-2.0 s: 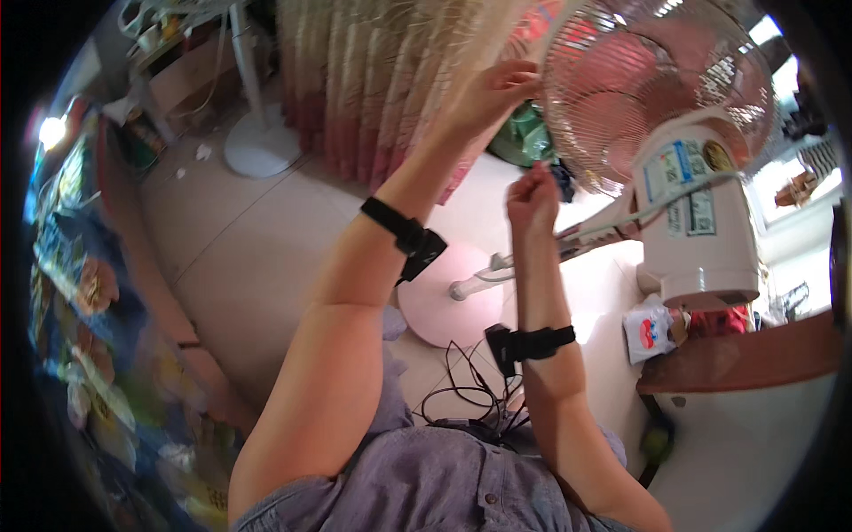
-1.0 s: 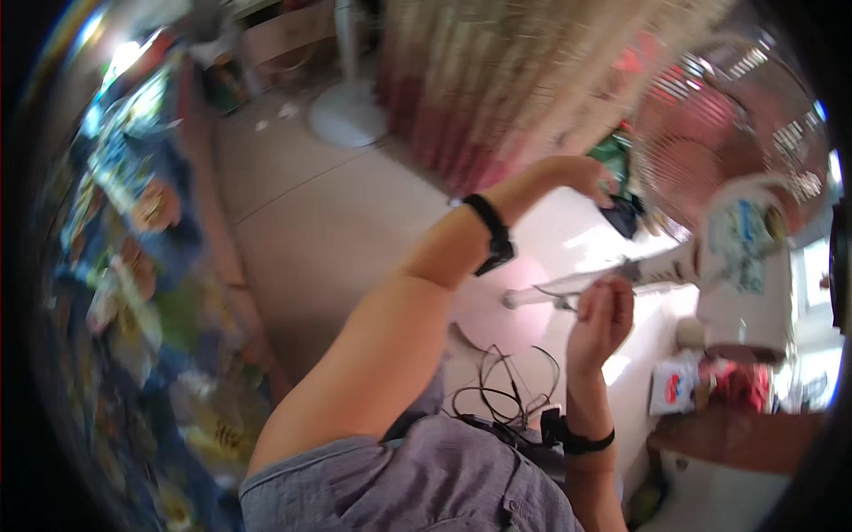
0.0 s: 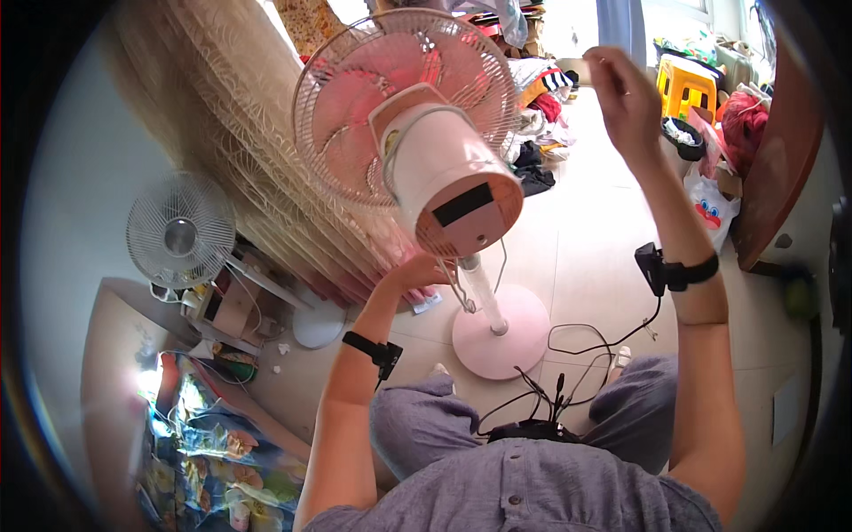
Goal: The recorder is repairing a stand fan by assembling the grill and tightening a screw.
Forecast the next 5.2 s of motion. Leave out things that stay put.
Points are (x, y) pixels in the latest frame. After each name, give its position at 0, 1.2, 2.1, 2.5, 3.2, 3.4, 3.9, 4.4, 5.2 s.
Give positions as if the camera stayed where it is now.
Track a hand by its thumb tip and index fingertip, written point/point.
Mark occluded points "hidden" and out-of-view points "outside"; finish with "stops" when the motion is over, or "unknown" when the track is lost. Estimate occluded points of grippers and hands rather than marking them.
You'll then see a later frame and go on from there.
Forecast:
cotton swab: (576, 60) (490, 118) (499, 109) (495, 119) (473, 125) (457, 133) (456, 131) (489, 131) (473, 132)
left hand: (447, 282)/(450, 273) (469, 273)/(467, 262) (467, 271)/(464, 245) (466, 274)/(460, 259) stops
right hand: (585, 72)/(580, 65) (495, 124)/(500, 129) (500, 118)/(505, 125) (499, 124)/(506, 135) (482, 134)/(483, 131) (467, 136)/(471, 133) (471, 135)/(474, 134) (488, 136)/(496, 142) (483, 139)/(487, 145)

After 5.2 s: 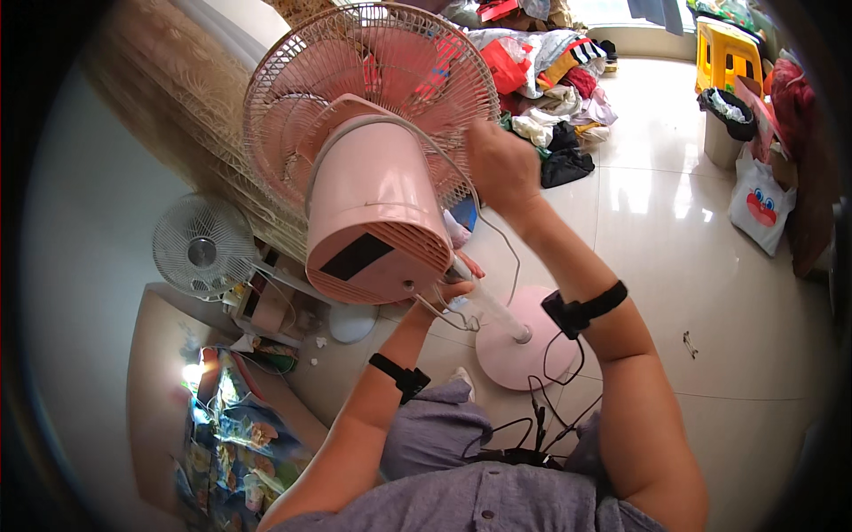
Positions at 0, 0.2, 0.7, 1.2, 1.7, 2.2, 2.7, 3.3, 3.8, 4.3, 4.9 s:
cotton swab: (462, 128) (522, 116) (519, 92) (514, 86) (476, 113) (479, 111) (514, 102) (461, 75) (456, 43) (429, 37) hidden
left hand: (472, 287)/(468, 272) (471, 287)/(468, 272) (473, 285)/(471, 269) (475, 287)/(477, 269) (480, 283)/(482, 260) (479, 273)/(485, 263) (485, 277)/(486, 266) (482, 284)/(485, 267) (490, 280)/(489, 269) (490, 282)/(490, 267) (504, 269)/(506, 242)
right hand: (475, 134)/(482, 141) (527, 126)/(534, 132) (524, 96)/(532, 106) (523, 94)/(532, 102) (490, 112)/(503, 122) (489, 116)/(502, 124) (525, 108)/(534, 117) (470, 85)/(480, 94) (458, 54)/(476, 59) (440, 45)/(459, 46) (483, 47)/(486, 59)

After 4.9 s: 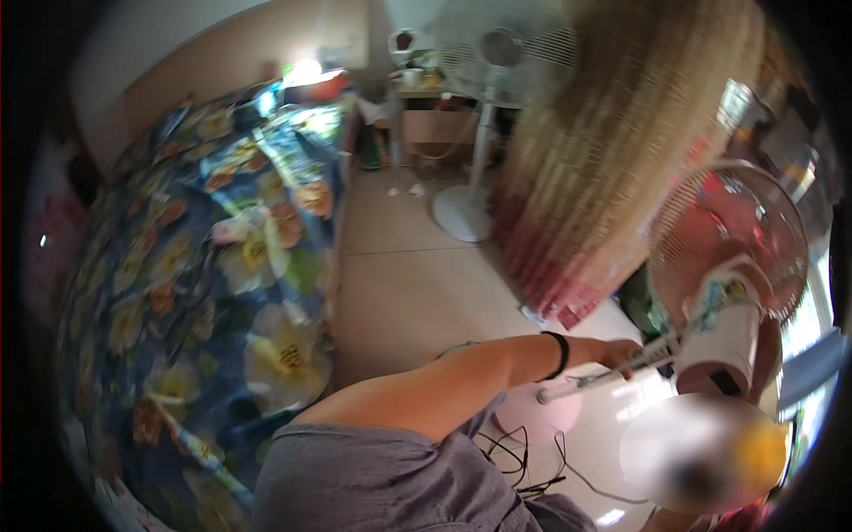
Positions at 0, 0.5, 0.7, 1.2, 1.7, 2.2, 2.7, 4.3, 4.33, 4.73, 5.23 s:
cotton swab: hidden hidden hidden hidden (758, 342) (738, 337) (726, 333) (712, 338) (713, 337) (711, 347) (710, 328)
left hand: (629, 383)/(644, 372) (632, 381)/(641, 370) (631, 383)/(640, 371) (619, 376)/(622, 365) (614, 375)/(623, 369) (613, 370)/(620, 364) stops
right hand: (774, 325)/(765, 323) (778, 325)/(781, 324) (777, 341)/(778, 342) (760, 341)/(757, 347) (755, 352)/(752, 360) (737, 348)/(733, 353) (723, 342)/(719, 348) (712, 346)/(705, 349) (712, 344)/(705, 346) (712, 356)/(703, 359) (706, 337)/(703, 339)

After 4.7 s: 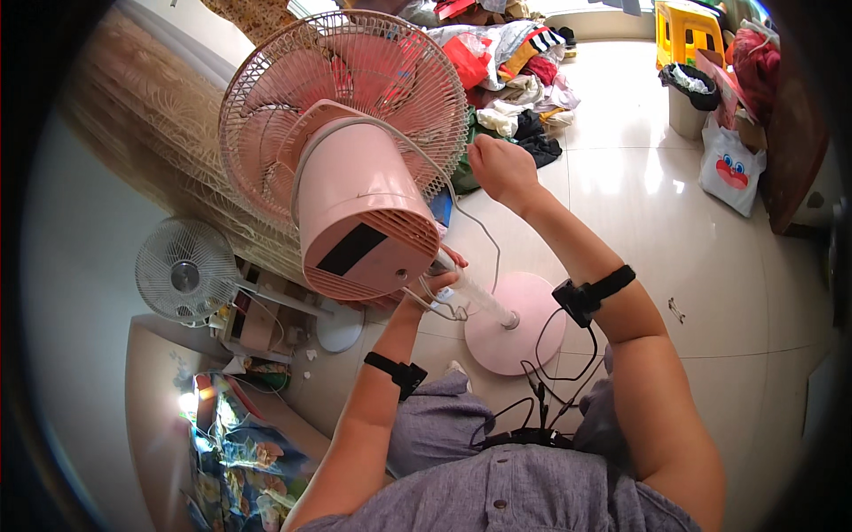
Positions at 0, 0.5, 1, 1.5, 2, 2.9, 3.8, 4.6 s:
cotton swab: (463, 145) (428, 152) (458, 154) (473, 145) (510, 144) hidden hidden hidden
left hand: (456, 278)/(454, 263) (457, 277)/(453, 262) (456, 279)/(450, 262) (456, 279)/(455, 266) (445, 320)/(443, 323) (466, 342)/(486, 331) (335, 380)/(336, 369) (258, 439)/(248, 438)
right hand: (473, 147)/(479, 156) (436, 161)/(444, 162) (471, 159)/(480, 168) (484, 152)/(483, 167) (518, 139)/(513, 148) (662, 101)/(659, 99) (688, 275)/(695, 273) (624, 292)/(626, 292)

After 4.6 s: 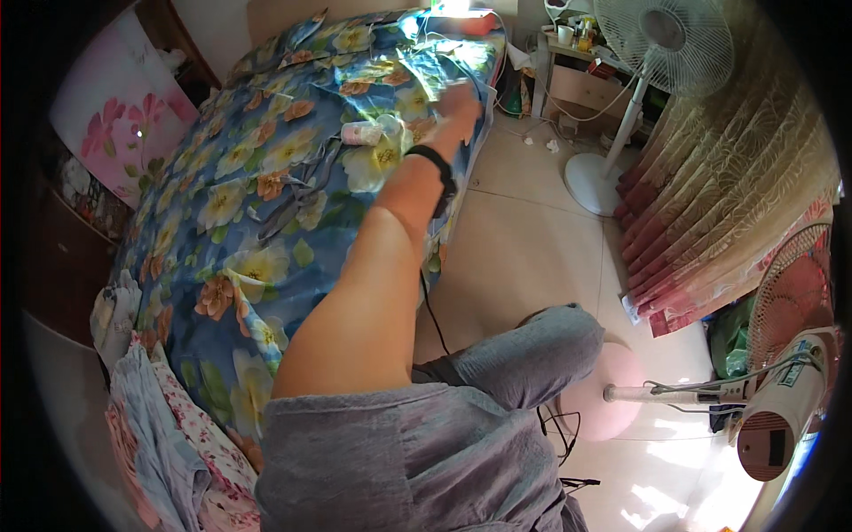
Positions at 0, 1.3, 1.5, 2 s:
left hand: (474, 109)/(468, 94) (376, 127)/(370, 124) (377, 125)/(376, 122) (397, 83)/(396, 78)
right hand: (603, 491)/(602, 493) (586, 514)/(583, 515) (585, 517)/(583, 518) outside

